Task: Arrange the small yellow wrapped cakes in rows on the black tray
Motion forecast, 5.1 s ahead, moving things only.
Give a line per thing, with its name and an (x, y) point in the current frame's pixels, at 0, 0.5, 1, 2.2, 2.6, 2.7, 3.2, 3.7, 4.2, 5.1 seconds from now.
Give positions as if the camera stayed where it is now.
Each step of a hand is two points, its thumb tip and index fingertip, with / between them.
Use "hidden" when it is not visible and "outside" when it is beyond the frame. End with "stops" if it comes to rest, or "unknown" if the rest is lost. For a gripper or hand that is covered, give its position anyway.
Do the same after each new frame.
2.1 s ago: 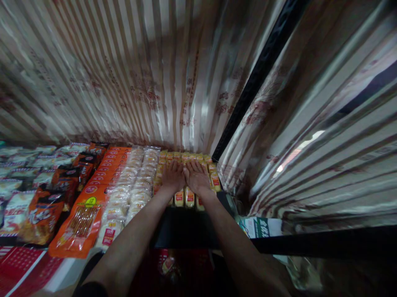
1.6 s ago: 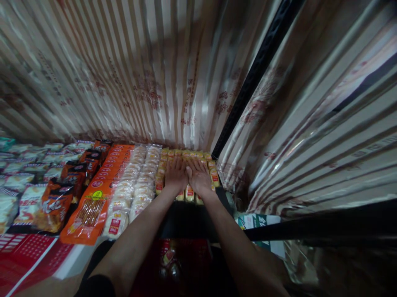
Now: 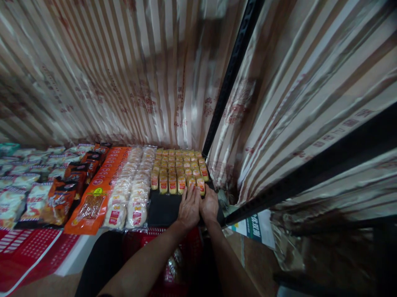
small yellow wrapped cake: (201, 186) (207, 181) (208, 175) (206, 179) stops
small yellow wrapped cake: (192, 184) (192, 184) (192, 184) (192, 184) (192, 184) (192, 184) (192, 184) (191, 186) (191, 185) (199, 179)
left hand: (198, 202)/(199, 189) (202, 199)/(203, 187) (200, 196)/(202, 184) (197, 201)/(200, 187) (197, 201)/(200, 187) (196, 202)/(199, 188) (190, 207)/(192, 195) (191, 204)/(192, 191) (197, 206)/(197, 192) (201, 199)/(202, 185)
right hand: (201, 191)/(205, 185) (205, 186)/(211, 180) (206, 181)/(212, 175) (207, 183)/(209, 177) (206, 185)/(211, 178) (205, 187)/(211, 180) (194, 196)/(195, 188) (192, 192)/(195, 187) (197, 192)/(196, 190) (202, 186)/(202, 182)

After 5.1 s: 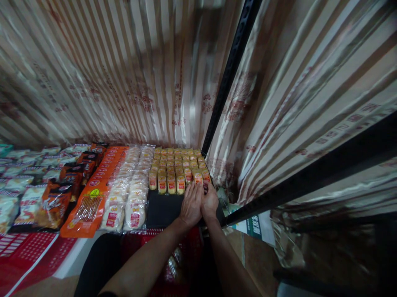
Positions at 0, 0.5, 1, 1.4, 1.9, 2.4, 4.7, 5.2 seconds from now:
left hand: (200, 199)/(201, 185) (201, 200)/(202, 186) (200, 200)/(203, 188) (200, 198)/(202, 188) (200, 197)/(202, 187) (201, 202)/(202, 193) unknown
right hand: (202, 186)/(201, 182) (204, 187)/(203, 181) (204, 188)/(206, 180) (204, 189)/(207, 182) (203, 188)/(207, 181) (205, 194)/(207, 186) unknown

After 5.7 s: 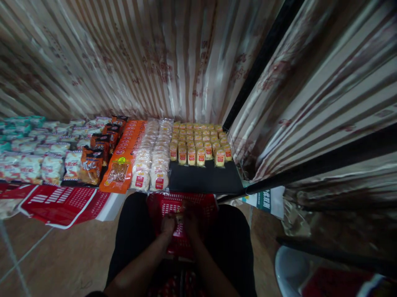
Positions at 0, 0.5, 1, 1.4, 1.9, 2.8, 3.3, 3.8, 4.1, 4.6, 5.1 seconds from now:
small yellow wrapped cake: (179, 217) (185, 213) (186, 219) (188, 222) (193, 221) (195, 218) (200, 215) (206, 199) (209, 187) (213, 173) (215, 164)
right hand: (184, 214)/(183, 215) (186, 215)/(185, 213) (193, 216)/(190, 212) (195, 212)/(193, 210) (199, 213)/(199, 207) (200, 222)/(201, 210) (199, 220)/(200, 205) (206, 206)/(207, 194) (210, 194)/(211, 183) (216, 178)/(216, 170) (215, 172)/(219, 162)

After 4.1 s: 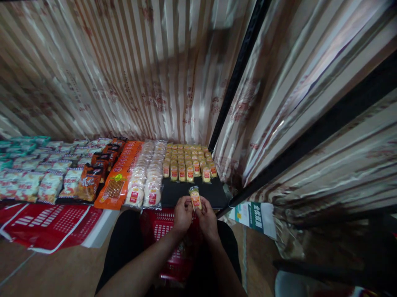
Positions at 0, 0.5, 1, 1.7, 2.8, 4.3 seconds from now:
small yellow wrapped cake: (195, 200) (199, 187) (201, 179) (199, 175) stops
left hand: (189, 204)/(192, 200) (192, 194)/(196, 186) (198, 188)/(198, 177) (198, 186)/(197, 175) (196, 188)/(199, 177) (200, 205)/(200, 199)
right hand: (197, 206)/(198, 197) (202, 192)/(203, 185) (201, 187)/(205, 178) (201, 187)/(201, 178) (209, 185)/(209, 175) (204, 200)/(201, 191)

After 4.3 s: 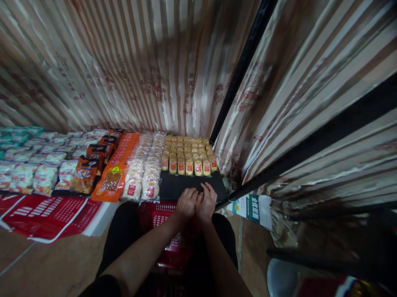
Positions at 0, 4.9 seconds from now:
left hand: (199, 199)/(199, 193) (169, 233)/(174, 228)

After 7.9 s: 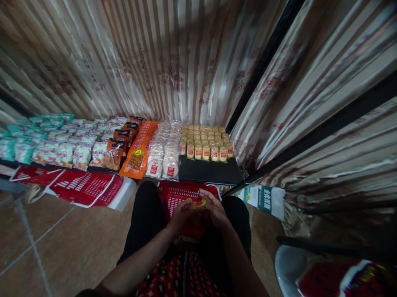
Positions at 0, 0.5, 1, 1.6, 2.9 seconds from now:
small yellow wrapped cake: (198, 205) (196, 204) (192, 203) (195, 199) (197, 176)
left hand: (194, 212)/(193, 203) (190, 212)/(190, 200) (186, 206)/(192, 197) (190, 201)/(193, 193) (192, 183)/(196, 178)
right hand: (202, 202)/(201, 191) (203, 201)/(202, 192) (201, 203)/(198, 196) (198, 205)/(195, 198) (199, 178)/(200, 172)

